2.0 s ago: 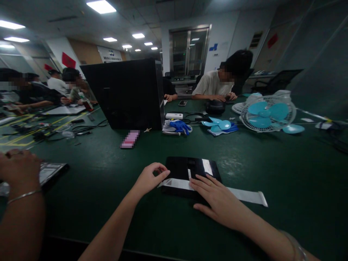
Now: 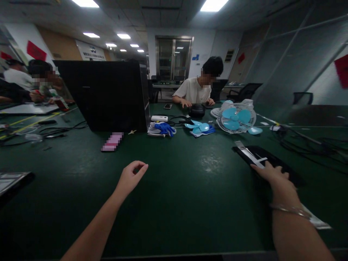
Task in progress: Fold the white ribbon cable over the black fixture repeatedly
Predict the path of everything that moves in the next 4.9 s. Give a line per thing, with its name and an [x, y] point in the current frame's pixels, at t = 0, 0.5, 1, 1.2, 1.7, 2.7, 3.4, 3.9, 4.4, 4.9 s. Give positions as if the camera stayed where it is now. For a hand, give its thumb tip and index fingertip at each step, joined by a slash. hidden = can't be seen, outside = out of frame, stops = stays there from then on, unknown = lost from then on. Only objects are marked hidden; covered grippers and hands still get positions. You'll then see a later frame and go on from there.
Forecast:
white ribbon cable: [264, 170] [284, 177] [260, 160] [251, 153] [188, 175] [183, 193] [182, 196] [182, 194] [177, 177] [181, 177]
flat black fixture plate: [268, 165] [284, 170] [284, 170] [284, 170] [284, 170] [274, 167] [190, 160] [172, 169] stops
left hand: [146, 166]/[147, 168] [147, 166]/[147, 168] [147, 165]/[147, 167] [147, 166]/[148, 167] [150, 166]/[158, 164] [157, 182]/[156, 188] [155, 183]/[155, 188] [154, 180]/[155, 185] [152, 178]/[154, 173] [148, 181]/[148, 180]
right hand: [252, 161]/[266, 162] [273, 174]/[278, 172] unknown

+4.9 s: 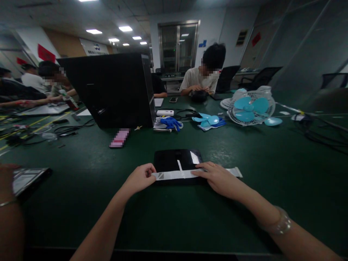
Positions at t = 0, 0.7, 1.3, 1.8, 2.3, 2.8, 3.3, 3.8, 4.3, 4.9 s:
white ribbon cable: [189, 174] [193, 174] [192, 174] [192, 174] [214, 167] [255, 168] [300, 170] [298, 171] [256, 147] [192, 183]
flat black fixture plate: [179, 166] [179, 166] [179, 166] [179, 166] [199, 160] [244, 160] [299, 160] stops
left hand: [155, 177]/[155, 176] [152, 159]/[152, 167] [155, 161]/[154, 168] [154, 161]/[154, 168] [154, 162]/[153, 168] [155, 163]/[154, 168] [155, 164]/[154, 170] [155, 165]/[154, 169] [155, 164]/[155, 165] [167, 182]/[171, 181]
right hand: [207, 177]/[192, 172] [185, 195]/[176, 175] [182, 192]/[174, 176] [189, 184]/[186, 161] [208, 177]/[207, 154] unknown

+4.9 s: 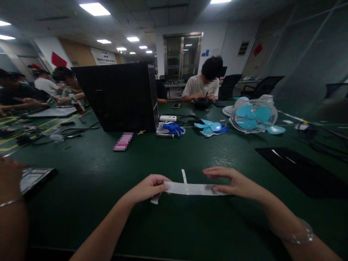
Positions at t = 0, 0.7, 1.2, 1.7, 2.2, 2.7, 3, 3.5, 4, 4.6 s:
white ribbon cable: [194, 189] [197, 196] [194, 199] [193, 198] [184, 183] [187, 182] [188, 180] [190, 180] stops
flat black fixture plate: [298, 170] [273, 164] [199, 161] [183, 171] [178, 171] stops
left hand: [169, 187]/[173, 186] [168, 185]/[169, 187] [164, 187]/[164, 187] [165, 185]/[165, 187] [164, 178]/[165, 180] [160, 177]/[159, 177] [162, 178]/[160, 178] [161, 170]/[160, 174] [158, 166]/[158, 171] [158, 167]/[159, 171]
right hand: [217, 184]/[207, 170] [244, 164]/[250, 158] [212, 180]/[199, 170] [203, 190]/[187, 183] [200, 196]/[188, 176] [202, 185]/[189, 181] [203, 185]/[189, 180] [199, 188]/[186, 179] [185, 194]/[175, 184] [187, 191]/[176, 179]

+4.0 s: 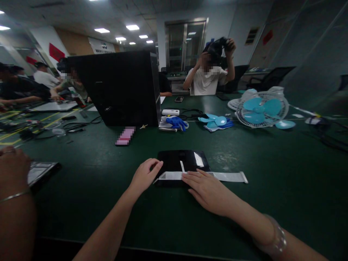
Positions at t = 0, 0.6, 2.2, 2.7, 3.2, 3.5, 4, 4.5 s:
white ribbon cable: [196, 176] [197, 176] hidden hidden hidden [261, 154] [206, 186] [206, 186]
flat black fixture plate: [183, 167] [183, 167] hidden hidden [304, 165] [304, 165] [304, 165] [297, 163]
left hand: [162, 162]/[162, 166] [162, 163]/[162, 166] [162, 164]/[161, 167] [162, 164]/[161, 167] [162, 164]/[161, 167] [162, 165]/[162, 167] [174, 184]/[178, 178] [171, 180]/[174, 183]

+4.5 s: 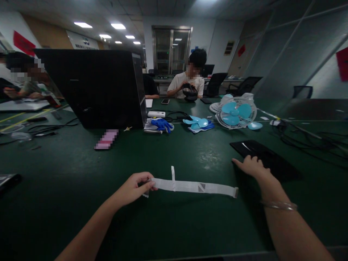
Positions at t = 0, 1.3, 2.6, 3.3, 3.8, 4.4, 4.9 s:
white ribbon cable: [188, 186] [182, 195] [181, 177] [182, 178] [183, 177] [215, 167] [266, 161]
flat black fixture plate: [263, 159] [171, 170] [169, 167] [169, 167] [169, 168] [204, 156] [267, 156]
left hand: [154, 183]/[156, 186] [153, 181]/[150, 188] [148, 169]/[148, 173] [146, 168]/[147, 172] stops
right hand: [233, 156]/[245, 157] [186, 191]/[173, 178] [191, 181]/[177, 173] [178, 188]/[165, 179] [175, 186]/[171, 169] [208, 168]/[207, 156] [254, 153]/[265, 160]

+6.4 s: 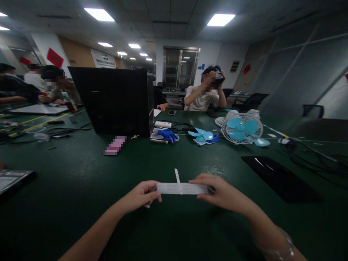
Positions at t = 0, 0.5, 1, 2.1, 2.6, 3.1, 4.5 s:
white ribbon cable: [184, 188] [185, 200] [179, 210] [176, 207] [178, 200] [173, 184] [180, 185]
flat black fixture plate: [278, 177] [268, 172] hidden [174, 180] [170, 180] [166, 179] [166, 179]
left hand: [160, 190]/[164, 190] [154, 183]/[153, 192] [152, 185]/[148, 194] [149, 176]/[145, 188] [148, 174]/[146, 184] [151, 175]/[153, 177] [143, 173]/[139, 183]
right hand: [201, 197]/[190, 182] [242, 165]/[248, 163] unknown

